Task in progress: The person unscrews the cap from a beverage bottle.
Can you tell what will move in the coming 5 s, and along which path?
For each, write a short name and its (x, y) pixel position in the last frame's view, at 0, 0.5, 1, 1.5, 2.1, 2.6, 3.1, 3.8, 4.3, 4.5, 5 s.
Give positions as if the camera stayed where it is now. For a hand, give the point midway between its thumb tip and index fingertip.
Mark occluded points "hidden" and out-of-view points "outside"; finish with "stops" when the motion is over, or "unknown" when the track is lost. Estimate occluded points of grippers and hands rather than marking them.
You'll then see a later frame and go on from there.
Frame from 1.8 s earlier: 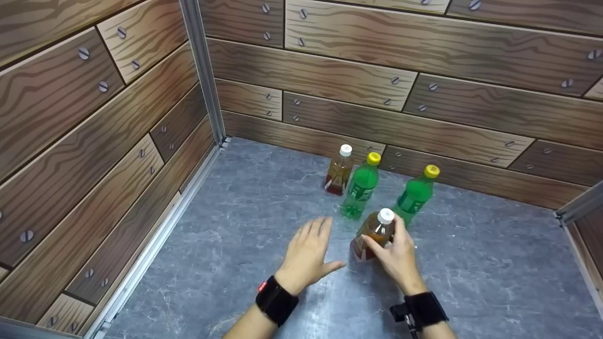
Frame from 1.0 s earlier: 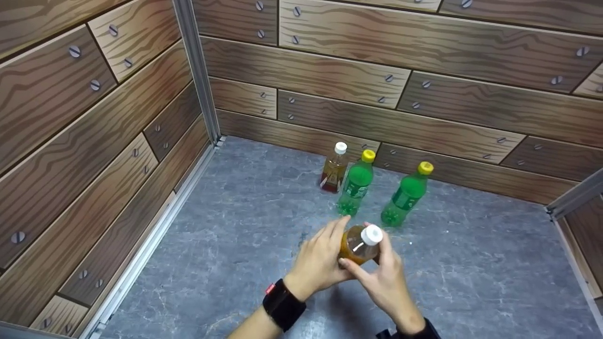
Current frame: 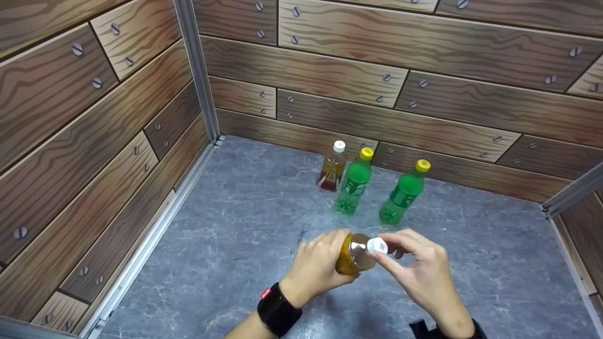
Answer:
white bottle cap: (377, 247) (377, 252) (379, 255) (382, 251) (382, 256) (384, 254) (384, 257) stops
right hand: (380, 247) (381, 254) (383, 257) (384, 253) (384, 258) (385, 255) (385, 261) (385, 258) (385, 263) (384, 267) (383, 262)

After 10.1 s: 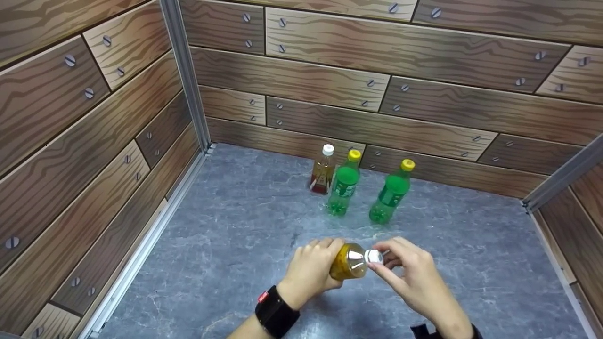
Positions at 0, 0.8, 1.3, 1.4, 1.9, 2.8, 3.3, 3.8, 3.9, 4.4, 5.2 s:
amber tea bottle: (346, 262) (345, 262) (345, 262) (344, 262) (344, 262) (343, 261) (343, 260) (343, 257) (344, 254) (360, 235) (366, 222)
white bottle cap: (374, 257) (373, 257) (373, 258) (373, 258) (373, 257) (380, 283) (367, 310) stops
left hand: (349, 267) (349, 267) (348, 267) (348, 267) (348, 267) (348, 266) (347, 264) (349, 262) (352, 259) (371, 238) (378, 223)
right hand: (377, 260) (375, 259) (375, 261) (374, 259) (375, 259) (379, 287) (368, 311) stops

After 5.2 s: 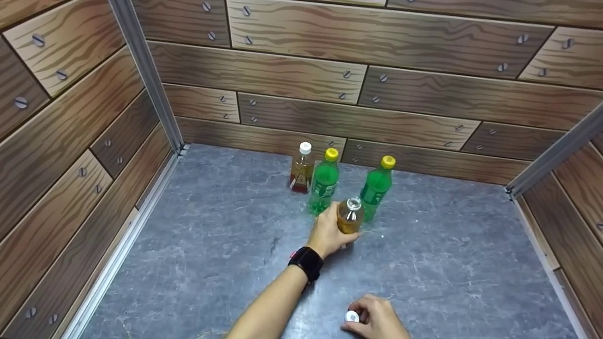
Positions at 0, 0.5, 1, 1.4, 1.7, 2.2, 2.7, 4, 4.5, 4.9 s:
green soda bottle: (323, 185) (323, 185) (323, 185) (323, 185) (323, 185) (323, 185) (323, 183) (312, 219) (316, 260) (314, 262)
yellow bottle cap: (332, 153) (332, 153) (332, 153) (332, 153) (332, 153) (332, 153) (331, 154) (328, 196) (352, 260) (348, 268)
left hand: (361, 222) (362, 222) (359, 223) (350, 224) (338, 225) (326, 215) (329, 191) (326, 213) (338, 258) (334, 260)
right hand: (351, 318) (351, 320) (353, 318) (354, 317) (353, 316) (354, 315) (355, 312) (362, 258) (362, 256) (356, 263)

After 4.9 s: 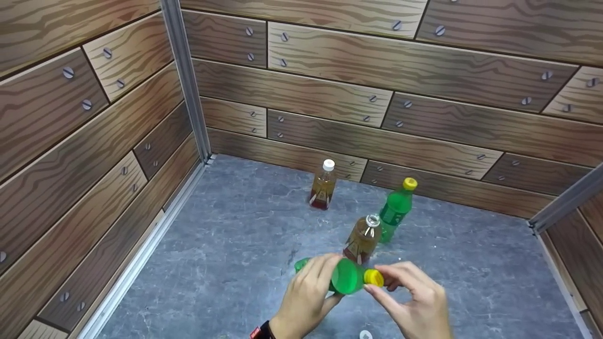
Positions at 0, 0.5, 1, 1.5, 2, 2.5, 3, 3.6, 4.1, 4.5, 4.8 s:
green soda bottle: (333, 275) (328, 278) stops
yellow bottle cap: (373, 278) (369, 281) (370, 283) (370, 285) (372, 283) (371, 289) (373, 284) (375, 290) (375, 285) (375, 288) (376, 290)
right hand: (377, 279) (372, 281) (372, 284) (375, 284) (376, 285) (375, 290) (377, 286) (377, 292) (381, 280) (378, 289) (378, 293)

